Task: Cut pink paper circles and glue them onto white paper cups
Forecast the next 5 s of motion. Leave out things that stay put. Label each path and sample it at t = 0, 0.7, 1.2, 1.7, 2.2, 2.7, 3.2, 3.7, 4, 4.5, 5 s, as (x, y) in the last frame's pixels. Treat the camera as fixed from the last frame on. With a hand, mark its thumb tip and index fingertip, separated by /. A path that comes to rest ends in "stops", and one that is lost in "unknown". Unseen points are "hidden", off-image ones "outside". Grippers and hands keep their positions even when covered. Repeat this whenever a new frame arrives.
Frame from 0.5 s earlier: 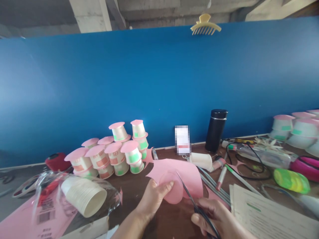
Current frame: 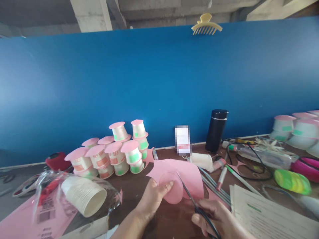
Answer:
left hand: (174, 179)/(176, 175) (174, 179)/(176, 175) (173, 179)/(175, 176) (173, 179)/(175, 175) (172, 178)/(172, 175) (174, 181)/(173, 179) (176, 182)/(176, 181) (175, 183)/(174, 181) (175, 183)/(174, 181) (175, 182)/(175, 179) (175, 181)/(175, 178)
right hand: (189, 214)/(201, 224) (191, 217)/(204, 226) (190, 219)/(203, 227) (190, 217)/(203, 227) (190, 220)/(198, 226) (190, 220)/(200, 226) (189, 222)/(201, 226) (189, 218)/(201, 225) (190, 220)/(202, 226) (190, 220)/(202, 225) (190, 220)/(193, 218)

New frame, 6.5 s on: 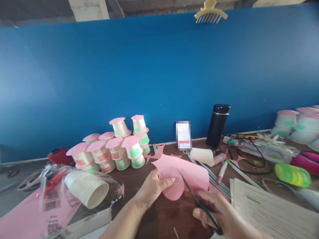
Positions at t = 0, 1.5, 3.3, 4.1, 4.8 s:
pink paper sheet with round cutouts: (180, 173) (182, 172) (184, 171) (186, 171) (187, 170)
right hand: (190, 208)/(197, 213) (194, 207)/(187, 203) (189, 208)/(181, 202) (190, 209)/(183, 202) (191, 211)/(185, 202)

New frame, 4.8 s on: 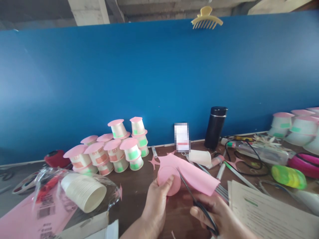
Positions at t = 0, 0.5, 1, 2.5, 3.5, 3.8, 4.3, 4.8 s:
left hand: (173, 176)/(175, 176) (172, 175)/(174, 174) (169, 173)/(172, 171) stops
right hand: (188, 214)/(183, 205) (187, 212)/(184, 205) (189, 219)/(184, 212) (189, 210)/(180, 195) (188, 210)/(180, 194) (190, 213)/(188, 214) (190, 212)/(187, 208) (190, 214)/(195, 219)

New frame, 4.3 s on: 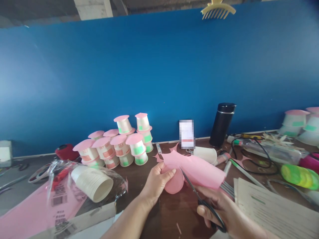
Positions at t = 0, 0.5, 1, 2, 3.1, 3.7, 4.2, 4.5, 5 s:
black-handled scissors: (200, 200) (200, 201) (201, 200) (200, 194) stops
pink paper sheet with round cutouts: (190, 169) (190, 168) (191, 170) (193, 167) (196, 167) stops
left hand: (176, 169)/(176, 165) (176, 170)/(176, 166) (179, 172)/(178, 169) (183, 174)/(184, 172) stops
right hand: (196, 206)/(192, 202) (196, 207)/(200, 213) (196, 207)/(203, 216) (196, 202)/(199, 208) (195, 203)/(189, 197) (196, 204)/(193, 202) (196, 202)/(197, 207) stops

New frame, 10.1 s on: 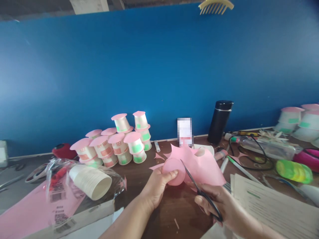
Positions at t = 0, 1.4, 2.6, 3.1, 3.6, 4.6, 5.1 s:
left hand: (179, 171)/(181, 167) (178, 169)/(179, 165) (179, 170)/(178, 162) (179, 171)/(179, 164) (179, 170)/(181, 167) (177, 170)/(178, 167) (176, 166)/(174, 163)

